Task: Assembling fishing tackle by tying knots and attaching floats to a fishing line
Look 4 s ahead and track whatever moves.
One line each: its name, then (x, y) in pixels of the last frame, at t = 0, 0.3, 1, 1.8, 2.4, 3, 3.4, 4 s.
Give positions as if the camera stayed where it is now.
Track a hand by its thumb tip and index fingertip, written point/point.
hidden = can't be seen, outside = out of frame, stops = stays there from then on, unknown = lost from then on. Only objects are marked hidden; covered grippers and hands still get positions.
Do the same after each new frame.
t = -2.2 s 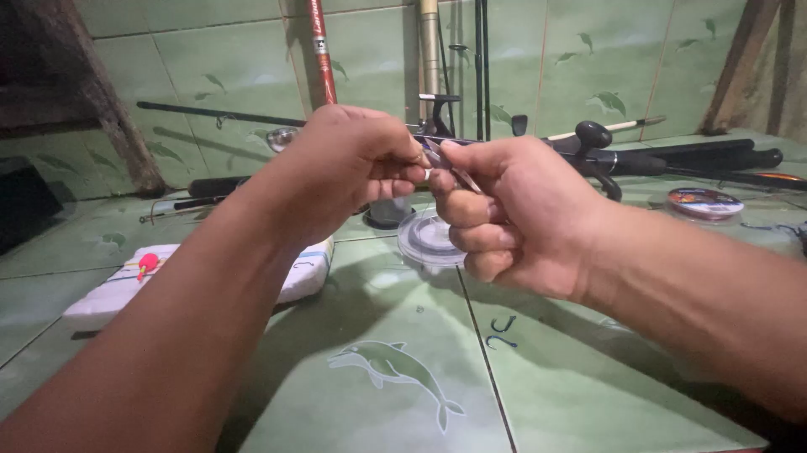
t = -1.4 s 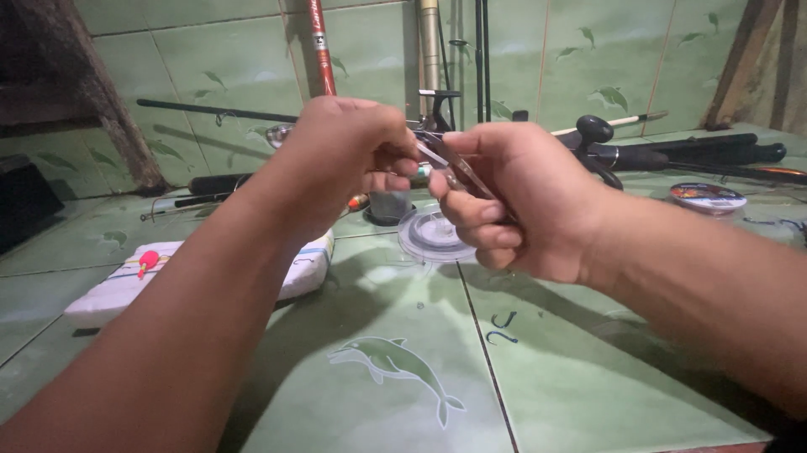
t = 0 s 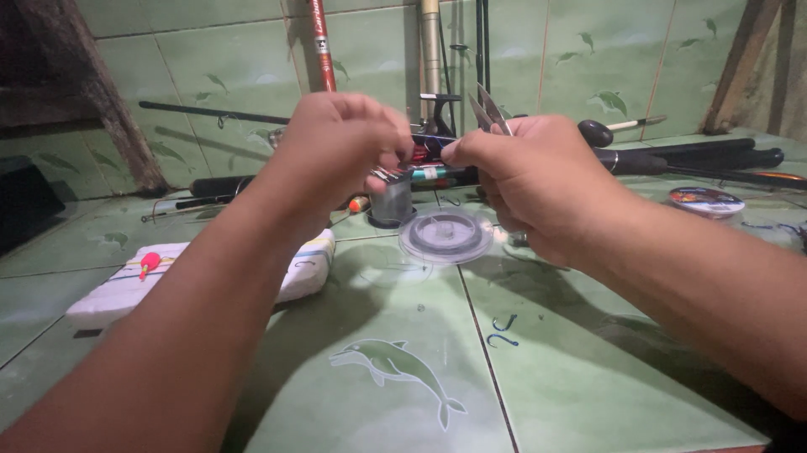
small metal thread snips: (496, 123) (495, 123) (489, 123) (485, 127) (476, 130) (473, 150) (471, 218) (456, 195)
blue fishing hook with short line: hidden hidden hidden hidden (430, 176) (460, 338) stops
thin clear fishing line: (431, 170) (436, 164) (428, 165) (431, 179) (438, 195) (438, 237) (439, 264) (449, 251)
left hand: (400, 144)/(397, 143) (418, 136)/(419, 150) (398, 127)/(404, 133) (411, 135)/(415, 154) (420, 171)/(425, 181) (437, 280)/(436, 289) (400, 235)/(395, 253) (448, 302)/(434, 282)
right hand: (459, 150)/(482, 163) (459, 149)/(479, 164) (459, 161)/(454, 168) (448, 155)/(460, 175) (457, 164)/(465, 178) (462, 187)/(464, 200) (456, 271)/(462, 262) (462, 222)/(477, 237)

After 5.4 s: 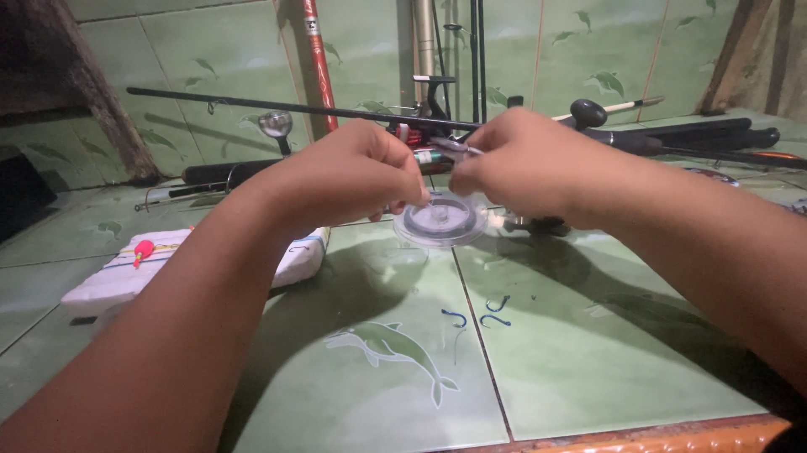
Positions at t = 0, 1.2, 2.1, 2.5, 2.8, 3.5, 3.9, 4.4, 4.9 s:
small metal thread snips: (459, 148) (462, 155) (465, 186) (463, 178) stops
blue fishing hook: hidden (428, 191) (435, 177) (440, 166) (442, 165) hidden hidden hidden hidden
left hand: (408, 203)/(419, 214) (413, 193)/(412, 207) (423, 172)/(437, 184) (429, 166)/(445, 176) (429, 164)/(443, 171) (435, 165)/(447, 176) (434, 164)/(443, 172) stops
right hand: (461, 172)/(459, 186) (454, 189)/(445, 203) (460, 155)/(456, 185) (465, 153)/(459, 183) (460, 155)/(455, 184) (459, 154)/(453, 185) (457, 158)/(451, 185) (455, 154)/(450, 185) (452, 153)/(449, 186)

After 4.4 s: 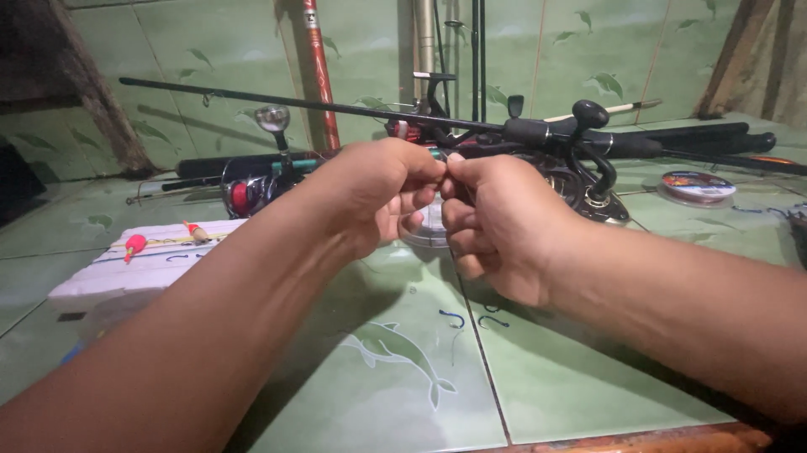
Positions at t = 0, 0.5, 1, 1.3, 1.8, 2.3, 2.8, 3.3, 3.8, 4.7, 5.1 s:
small metal thread snips: (460, 187) (460, 188) (458, 183) (468, 173) (468, 174) (464, 179) (459, 174) (461, 172) (468, 161) (461, 166) (467, 157)
left hand: (436, 169)/(449, 175) (438, 168)/(447, 174) (434, 161)/(445, 166) (440, 151)/(451, 161) (439, 154)/(451, 161) (438, 157)/(446, 164) (436, 152)/(443, 159) (441, 149)/(448, 158) (434, 138)/(444, 147) (434, 141)/(447, 149) (433, 135)/(440, 143)
right hand: (458, 159)/(452, 190) (454, 158)/(451, 192) (455, 155)/(451, 190) (470, 136)/(458, 179) (467, 139)/(459, 183) (464, 142)/(456, 187) (456, 140)/(452, 180) (462, 137)/(456, 182) (470, 124)/(459, 172) (455, 128)/(454, 174) (466, 119)/(455, 172)

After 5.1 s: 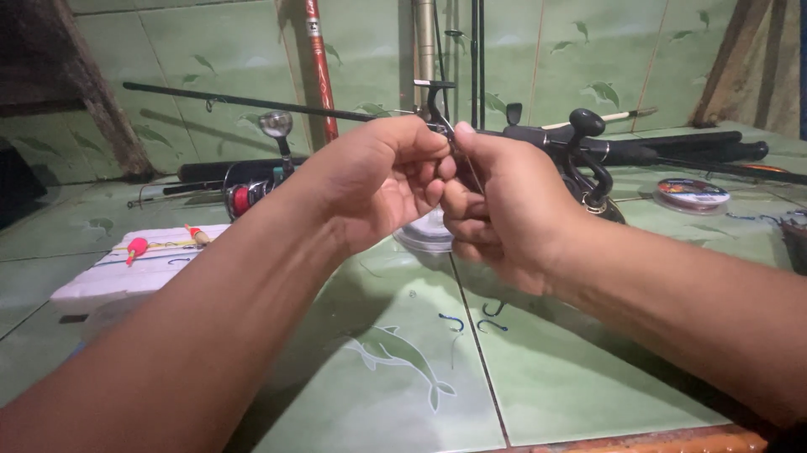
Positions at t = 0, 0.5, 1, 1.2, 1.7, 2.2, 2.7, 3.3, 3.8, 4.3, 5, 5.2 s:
small metal thread snips: (467, 164) (466, 162) (463, 163) (465, 153) (469, 149) (491, 106) (494, 107) (499, 103) (520, 85) (474, 131) (476, 111) (476, 113)
blue fishing hook: hidden hidden hidden hidden hidden (440, 144) (442, 147) hidden hidden hidden hidden (427, 159)
thin clear fishing line: hidden hidden hidden hidden hidden (433, 223) (433, 224) (439, 156) (450, 144) (430, 176) (429, 163) (434, 162)
left hand: (432, 141)/(440, 149) (431, 142)/(444, 148) (430, 136)/(442, 139) (432, 135)/(447, 139) (433, 135)/(448, 140) (422, 138)/(417, 143) (427, 151)/(424, 153) (406, 142)/(412, 156) (397, 146)/(404, 159) (402, 151)/(406, 168) (390, 151)/(401, 168) (406, 148)/(421, 165)
right hand: (466, 125)/(454, 178) (463, 123)/(457, 174) (454, 125)/(459, 170) (463, 117)/(459, 164) (467, 112)/(461, 161) (471, 137)/(468, 149) (466, 142)/(473, 153) (481, 141)/(484, 154) (509, 122)/(505, 129) (448, 157)/(441, 175) (464, 142)/(466, 166) (462, 145)/(469, 166)

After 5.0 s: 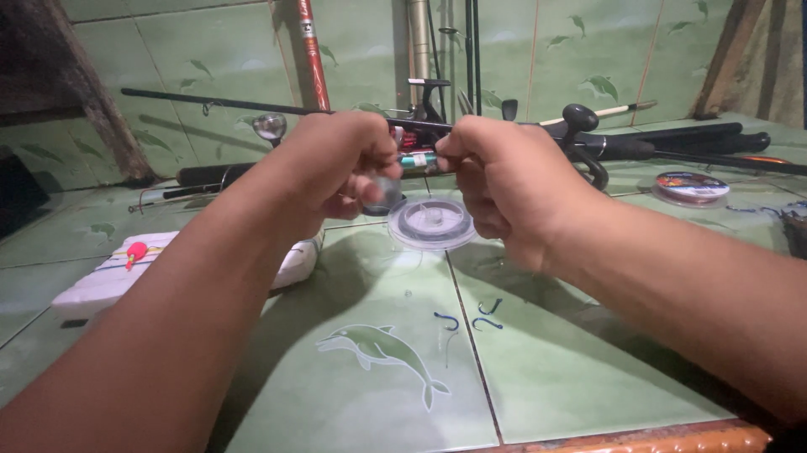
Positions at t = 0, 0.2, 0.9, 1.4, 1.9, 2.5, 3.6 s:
small metal thread snips: (467, 108) (466, 110) (491, 92) (488, 94) (483, 99) (466, 126) (436, 161)
blue fishing hook: hidden (419, 158) hidden hidden (479, 313) stops
thin clear fishing line: (421, 161) (426, 160) (436, 153) hidden hidden (422, 258) (408, 215)
left hand: (382, 150)/(394, 167) (397, 147)/(414, 164) (404, 147)/(409, 174) (426, 218)/(430, 226) (463, 290)/(452, 297) (391, 284)/(394, 276) (401, 213)/(401, 211)
right hand: (456, 139)/(458, 163) (453, 142)/(460, 163) (474, 130)/(474, 146) (473, 125)/(487, 146) (468, 130)/(478, 150) (443, 157)/(460, 171) (425, 190)/(445, 206)

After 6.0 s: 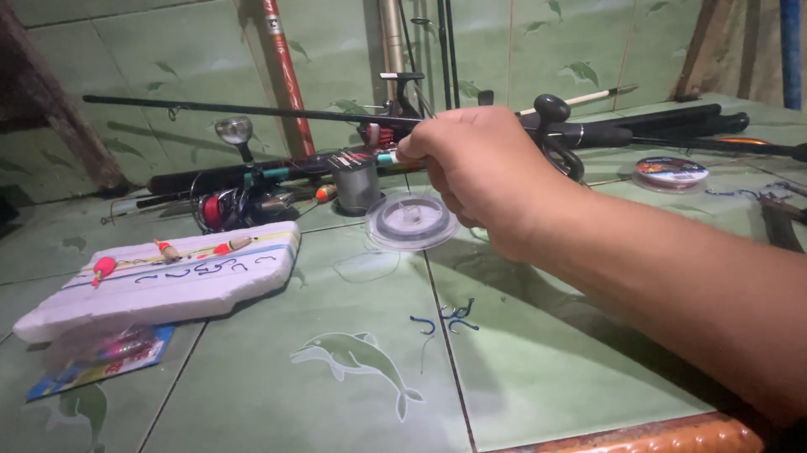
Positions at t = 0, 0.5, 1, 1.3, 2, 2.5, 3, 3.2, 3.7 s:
small metal thread snips: (427, 108) (430, 109) (430, 112) (426, 130) (456, 138) (416, 177) (419, 173) stops
thin clear fishing line: (372, 258) (369, 261) (366, 261) (387, 181) (401, 159) (389, 150) (396, 151) stops
right hand: (414, 142)/(411, 166) (417, 143)/(413, 162) (415, 144)/(420, 163) (404, 158)/(415, 173) (446, 107)/(432, 147) (408, 150)/(407, 179) stops

